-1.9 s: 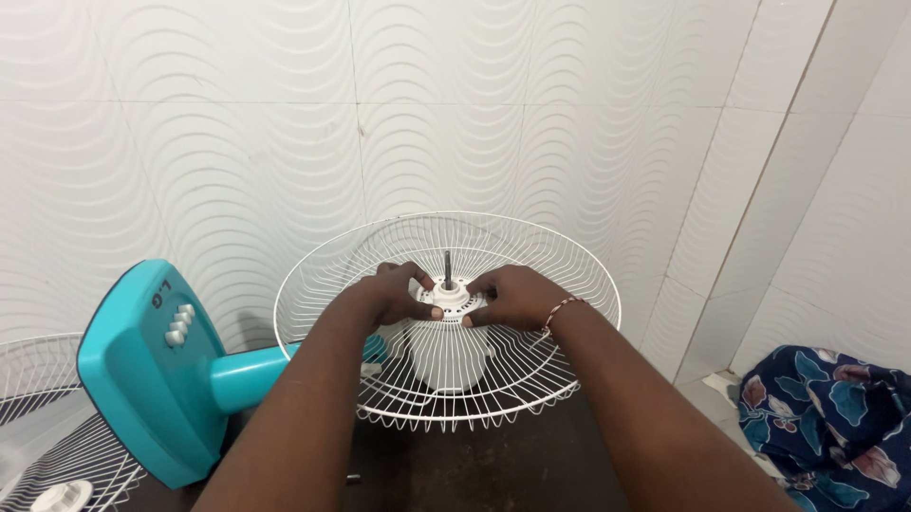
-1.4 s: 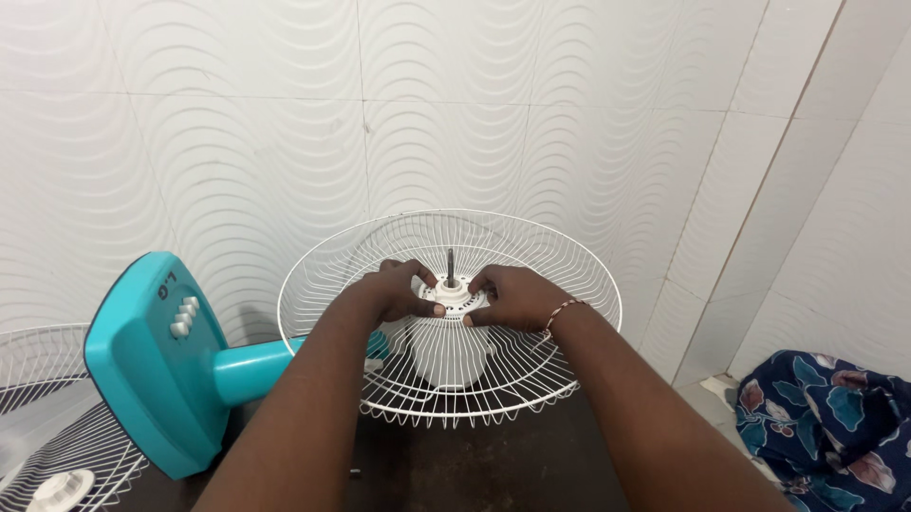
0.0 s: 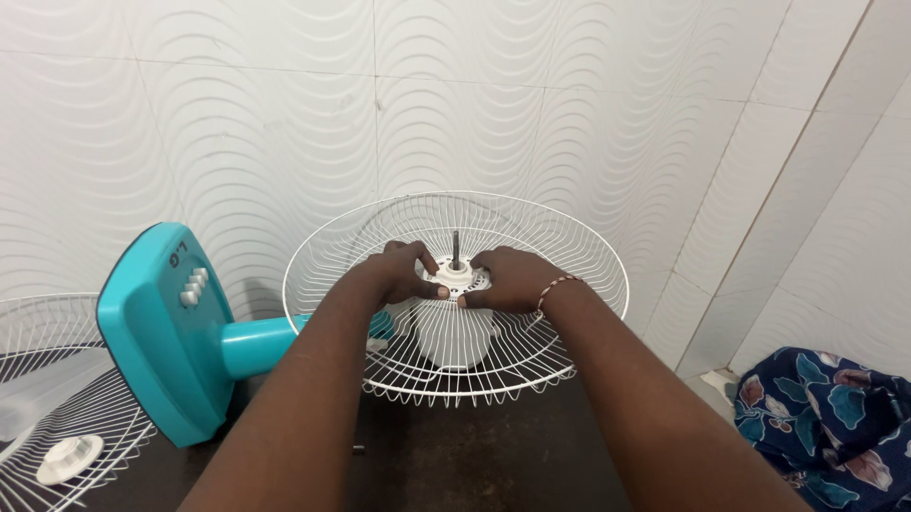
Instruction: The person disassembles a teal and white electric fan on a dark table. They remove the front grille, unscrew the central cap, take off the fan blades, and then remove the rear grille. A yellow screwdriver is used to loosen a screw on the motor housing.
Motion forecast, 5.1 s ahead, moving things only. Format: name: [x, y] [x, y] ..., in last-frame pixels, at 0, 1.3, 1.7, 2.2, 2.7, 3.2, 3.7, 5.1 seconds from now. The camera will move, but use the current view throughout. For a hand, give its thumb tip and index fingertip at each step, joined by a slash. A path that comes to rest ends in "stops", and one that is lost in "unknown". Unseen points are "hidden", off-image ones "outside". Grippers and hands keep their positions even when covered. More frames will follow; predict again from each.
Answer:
left hand: [447, 299]/[430, 271] [445, 301]/[443, 257] [446, 301]/[432, 275] [446, 302]/[442, 260] [445, 301]/[433, 268] [446, 301]/[431, 274] [443, 305]/[438, 261] [445, 300]/[434, 244]
right hand: [461, 305]/[478, 272] [476, 272]/[473, 260] [485, 266]/[479, 252] [474, 278]/[477, 261] [481, 270]/[486, 262] [457, 288]/[485, 262] [475, 274]/[480, 266] [470, 272]/[478, 266]

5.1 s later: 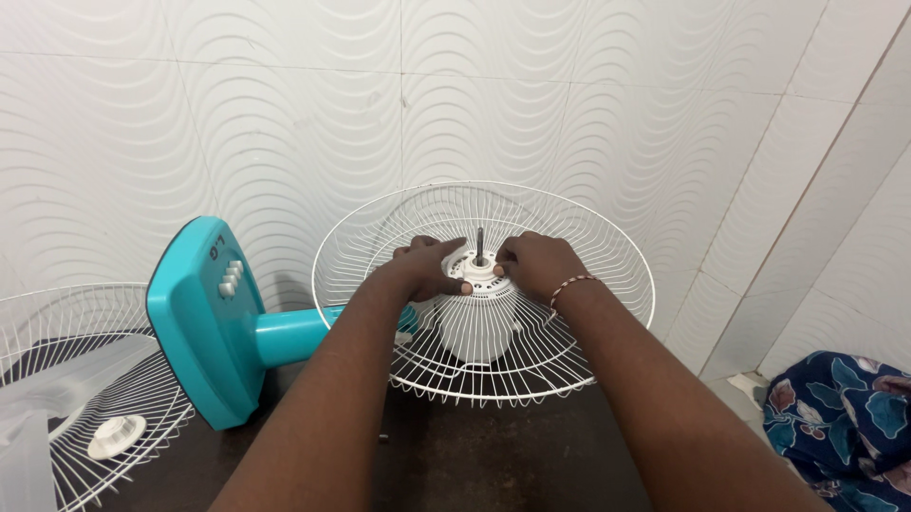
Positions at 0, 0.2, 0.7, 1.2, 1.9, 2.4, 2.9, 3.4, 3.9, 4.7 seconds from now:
left hand: [471, 297]/[461, 242] [470, 299]/[468, 252] [471, 301]/[460, 273] [472, 299]/[460, 239] [472, 297]/[456, 240] [471, 297]/[466, 253] [472, 297]/[463, 241] [470, 298]/[458, 272] [473, 294]/[461, 256] [472, 297]/[463, 255]

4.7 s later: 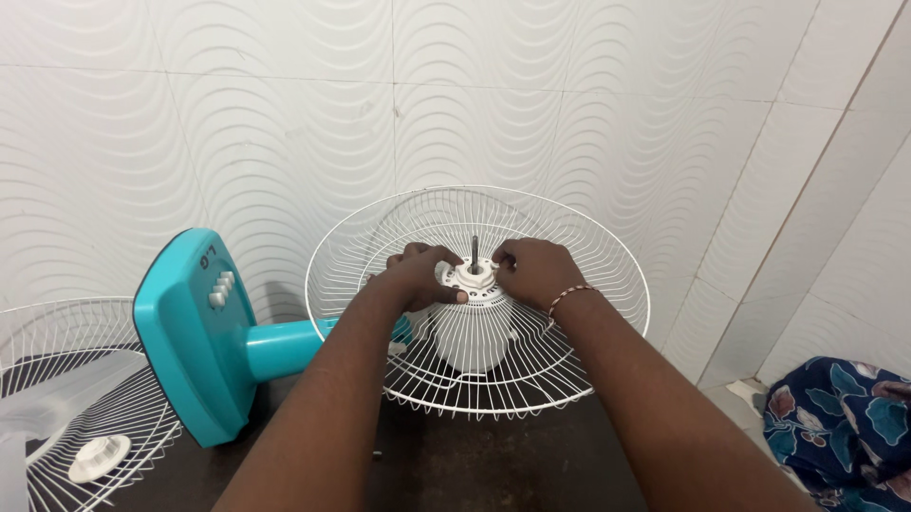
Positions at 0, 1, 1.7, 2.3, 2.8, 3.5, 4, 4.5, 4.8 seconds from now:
right hand: [501, 274]/[499, 263] [497, 271]/[498, 263] [494, 279]/[501, 264] [488, 287]/[498, 266] [485, 283]/[503, 265] [489, 287]/[502, 271] stops

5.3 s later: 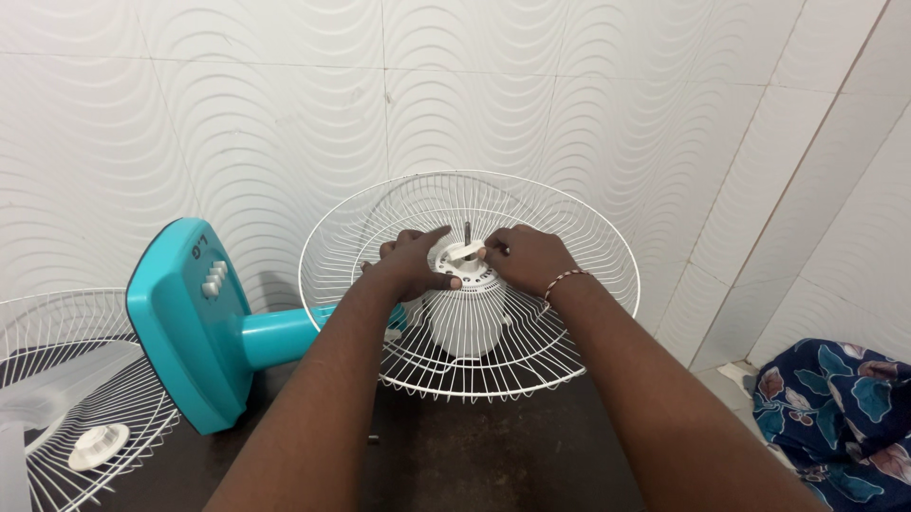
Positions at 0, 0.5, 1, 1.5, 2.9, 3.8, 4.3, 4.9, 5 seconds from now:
white plastic ring lock nut: [465, 252] [465, 242] [473, 250] [472, 254] [360, 222] outside outside outside outside
left hand: [462, 293]/[444, 233] [464, 293]/[452, 236] [465, 291]/[440, 226] [481, 283]/[466, 242] [399, 243]/[359, 214] [49, 279]/outside [40, 436]/outside [56, 362]/outside [22, 318]/outside
right hand: [482, 252]/[492, 249] [475, 256]/[476, 245] [476, 250]/[494, 258] [472, 278]/[484, 257] [483, 237]/[496, 231] [129, 305]/[119, 240] outside [92, 420]/[47, 403] [120, 397]/[76, 375]

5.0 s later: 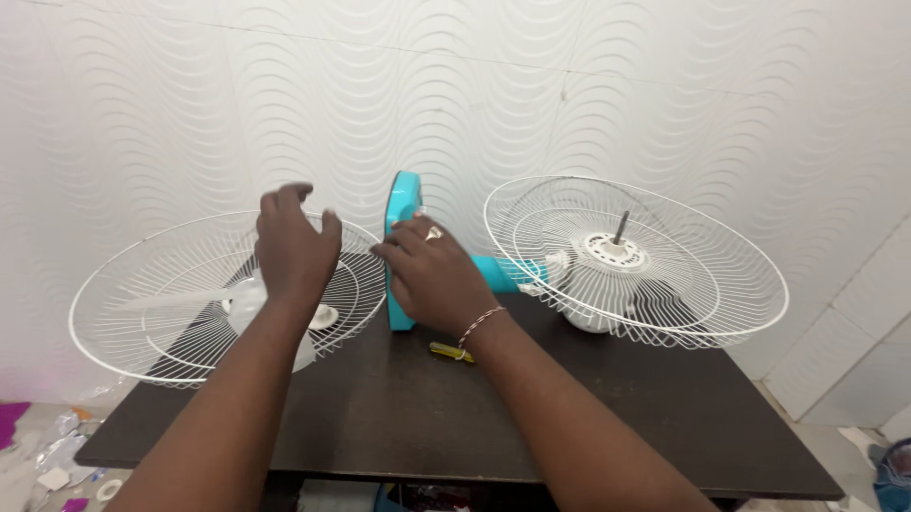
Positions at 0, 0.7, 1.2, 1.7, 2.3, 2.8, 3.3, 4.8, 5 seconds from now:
white wire rear fan grille: [613, 252] [613, 252] [613, 252] [613, 252] [610, 257] [609, 257] [611, 250] [569, 159] [510, 138]
left hand: [332, 213]/[306, 188] [489, 246]/[503, 222] [505, 249]/[505, 225] [512, 258]/[475, 242] [505, 244]/[478, 236] [498, 255]/[467, 235] [509, 234]/[488, 215] [414, 177]/[392, 143] [333, 151]/[312, 125]
right hand: [394, 271]/[376, 251] [502, 255]/[510, 231] [555, 330]/[551, 292] [613, 306]/[626, 306] [738, 296]/[742, 299] [749, 292]/[761, 283] [749, 307]/[740, 295] [726, 258]/[745, 225] [674, 218]/[693, 185]

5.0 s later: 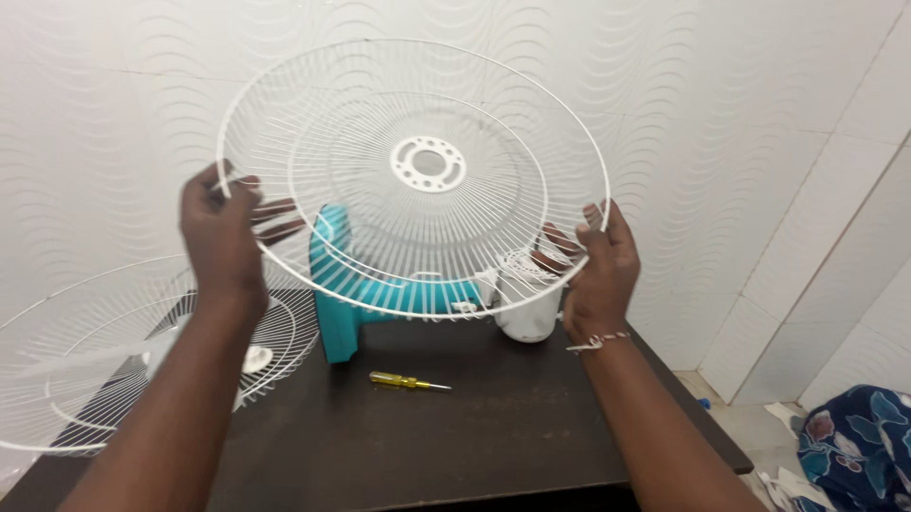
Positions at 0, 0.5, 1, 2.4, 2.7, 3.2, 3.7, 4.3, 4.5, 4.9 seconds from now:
white wire rear fan grille: [427, 164] [195, 147] [106, 232] [155, 310] [158, 314] [156, 321] [153, 335] stops
yellow screwdriver: [408, 381] [408, 381] [408, 381] [408, 381] [408, 381] [408, 381] [408, 381] [408, 381] [408, 381] [416, 364]
left hand: [252, 187]/[229, 162] outside outside outside outside outside [200, 258]/[179, 226] [353, 337]/[327, 289] [360, 342]/[330, 300] [355, 345]/[322, 300]
right hand: [584, 227]/[600, 195] [383, 147]/[402, 111] [278, 229]/[316, 183] [254, 284]/[291, 258] [245, 289]/[282, 290] [249, 263]/[276, 281] [372, 277]/[383, 284] [450, 361]/[455, 332] [448, 370]/[454, 344] [455, 365]/[456, 360]

